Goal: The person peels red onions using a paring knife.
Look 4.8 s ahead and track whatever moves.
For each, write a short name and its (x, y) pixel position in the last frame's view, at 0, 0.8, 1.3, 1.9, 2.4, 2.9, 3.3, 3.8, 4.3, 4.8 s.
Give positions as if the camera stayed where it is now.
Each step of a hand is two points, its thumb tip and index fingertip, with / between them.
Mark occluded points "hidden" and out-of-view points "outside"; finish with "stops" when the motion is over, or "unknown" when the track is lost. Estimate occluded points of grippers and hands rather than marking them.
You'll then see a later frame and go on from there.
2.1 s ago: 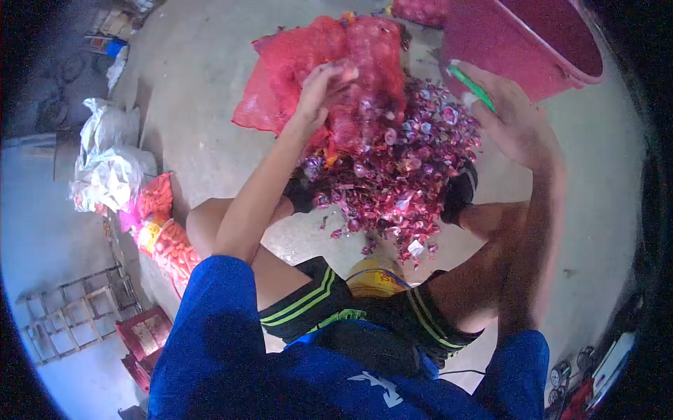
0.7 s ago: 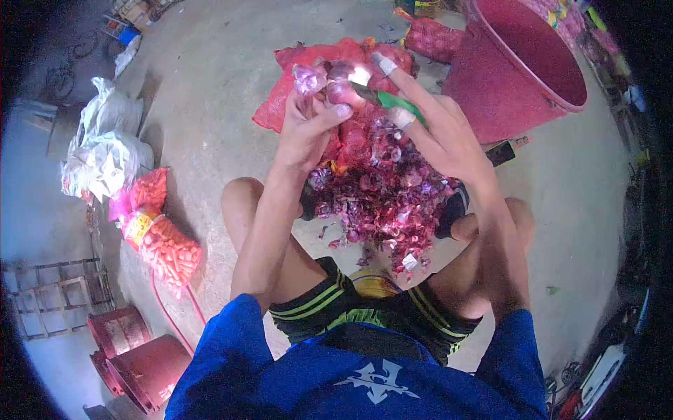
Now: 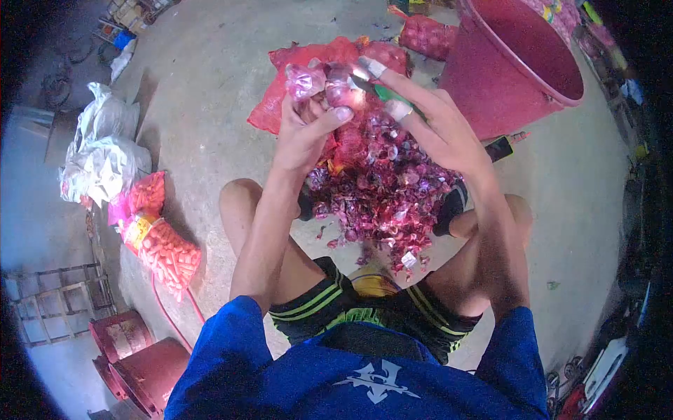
green-handled paring knife: (383, 93) (388, 68) (391, 76) (387, 77) (387, 104) (393, 100) (390, 109) (424, 76) (382, 98) (376, 114)
red onion: (345, 89) (349, 81) (335, 74) (363, 87) (355, 86) (359, 95) (357, 96) (347, 93) (356, 88) (331, 73)
left hand: (345, 113)/(330, 75) (354, 95)/(337, 60) (319, 83)/(324, 62) (341, 89)/(345, 76) (368, 104)/(340, 65) (363, 108)/(347, 64) (368, 112)/(349, 70) (350, 110)/(332, 68) (362, 108)/(335, 61) (342, 97)/(313, 62)
right hand: (393, 107)/(375, 70) (394, 82)/(381, 56) (400, 84)/(389, 69) (397, 91)/(385, 68) (403, 117)/(397, 70) (408, 117)/(402, 62) (399, 122)/(393, 64) (430, 90)/(424, 63) (398, 113)/(393, 75) (393, 122)/(383, 82)

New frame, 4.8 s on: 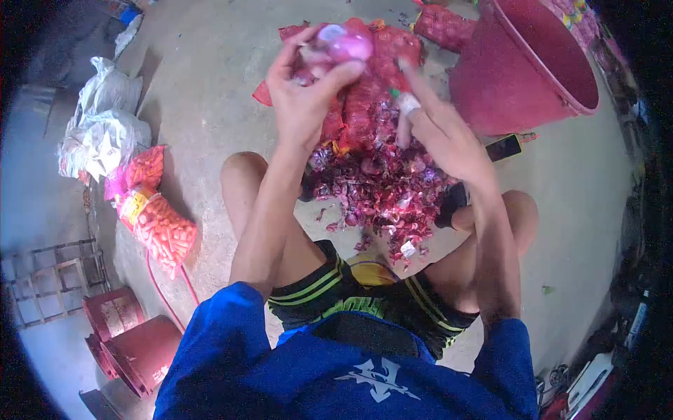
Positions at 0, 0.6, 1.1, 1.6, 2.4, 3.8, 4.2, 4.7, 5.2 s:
green-handled paring knife: (395, 93) (397, 77) (420, 57) (461, 64) (486, 70) (415, 79) (418, 65) (407, 70) (429, 88)
red onion: (350, 46) (369, 61) (360, 61) (379, 69) (393, 77) (372, 64) (383, 71) (373, 66) (363, 66)
left hand: (361, 72)/(332, 33) (377, 78)/(350, 48) (374, 78)/(342, 50) (384, 88)/(362, 46) (390, 101)/(387, 47) (360, 76)/(362, 43) (376, 87)/(371, 44) (367, 87)/(353, 39) (367, 90)/(348, 43)
right hand: (413, 104)/(404, 62) (407, 98)/(402, 41) (419, 76)/(419, 29) (410, 78)/(437, 30) (467, 55)/(465, 48) (425, 99)/(412, 63) (427, 84)/(414, 45) (416, 93)/(402, 43) (425, 69)/(414, 40)

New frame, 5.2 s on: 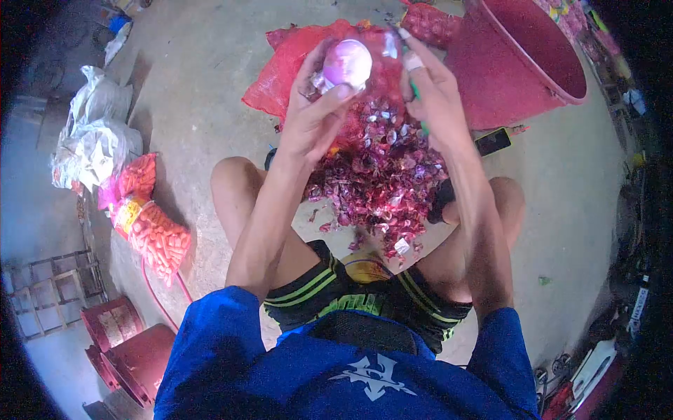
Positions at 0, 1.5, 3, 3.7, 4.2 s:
green-handled paring knife: (413, 84) (388, 92) (463, 62) (389, 85) (419, 57)
red onion: (347, 65) (350, 84) (385, 89) (360, 71) (355, 73)
left hand: (352, 88)/(332, 43) (353, 90)/(349, 65) (367, 96)/(375, 62) (369, 84)/(352, 44) (363, 87)/(348, 43)
right hand: (408, 65)/(397, 38) (403, 108)/(379, 67) (425, 66)/(433, 51) (402, 103)/(391, 55) (422, 76)/(412, 33)

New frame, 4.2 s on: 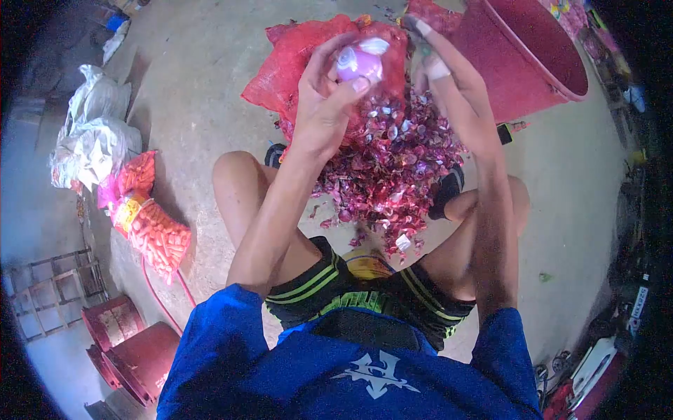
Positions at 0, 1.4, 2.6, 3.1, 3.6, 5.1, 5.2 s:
green-handled paring knife: (423, 50) (404, 79) (455, 66) (464, 64) (478, 105) (479, 91) (475, 87)
red onion: (359, 66) (343, 64) (370, 68) (388, 112) (543, 34) hidden hidden
left hand: (367, 80)/(350, 37) (338, 76)/(337, 41) (349, 78)/(359, 46) (370, 95)/(396, 90) outside (326, 67)/(324, 43) (320, 68)/(319, 38)
right hand: (426, 70)/(416, 27) (415, 88)/(405, 38) (419, 75)/(441, 30) (444, 66)/(462, 36) (471, 120)/(477, 95) (479, 106)/(471, 75) (473, 93)/(471, 64)

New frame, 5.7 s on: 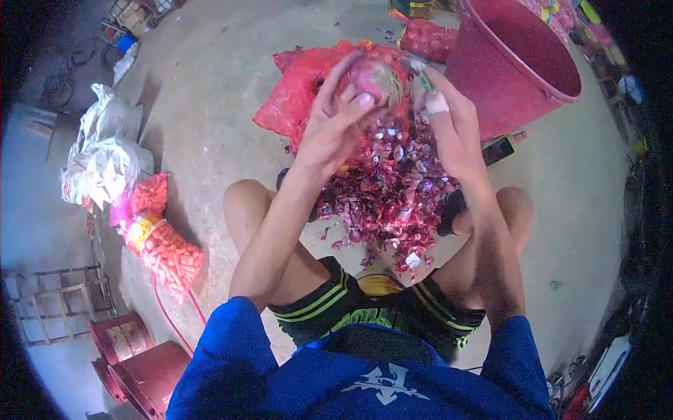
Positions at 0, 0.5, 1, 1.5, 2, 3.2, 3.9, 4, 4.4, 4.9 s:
green-handled paring knife: (425, 82) (399, 91) (403, 93) (409, 87) (412, 79) (410, 79) (397, 93) (395, 93) (414, 85) (388, 90)
red onion: (375, 81) (376, 78) (377, 68) (383, 71) (380, 66) (343, 63) (356, 67) (358, 69) (343, 60) (357, 79)
left hand: (372, 100)/(357, 56) (367, 88)/(359, 58) (375, 84)/(356, 51) (384, 87)/(367, 53) (390, 87)/(368, 45) (319, 64)/(347, 59) (371, 91)/(345, 49) (373, 93)/(348, 47) (344, 78)/(334, 51) (378, 96)/(348, 56)
right hand: (422, 105)/(418, 70) (407, 105)/(414, 60) (411, 109)/(418, 63) (414, 101)/(420, 57) (413, 94)/(409, 53) (421, 83)/(411, 70) (409, 100)/(401, 69) (407, 102)/(400, 71) (419, 99)/(412, 69) (395, 105)/(385, 68)

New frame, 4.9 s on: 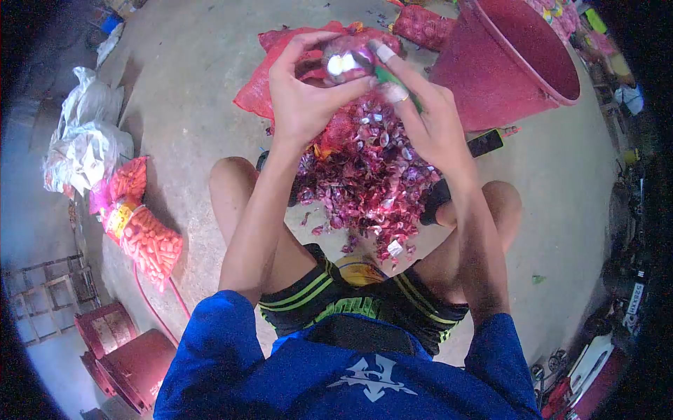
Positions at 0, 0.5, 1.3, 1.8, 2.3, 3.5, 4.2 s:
green-handled paring knife: (383, 76) (384, 65) (385, 74) (411, 58) (397, 81) (418, 52) (452, 61)
red onion: (348, 62) (359, 64) (359, 59) (368, 57) (359, 70) (356, 91) (370, 87)
left hand: (371, 81)/(340, 36) (371, 75)/(358, 48) (359, 75)/(352, 39) (356, 69)/(353, 37) (366, 85)/(358, 46) (355, 101)/(354, 68) (371, 113)/(372, 57)
right hand: (389, 92)/(381, 51) (390, 76)/(380, 44) (394, 93)/(388, 49) (424, 72)/(414, 42) (407, 92)/(397, 53) (417, 59)/(413, 31) (421, 64)/(429, 39)

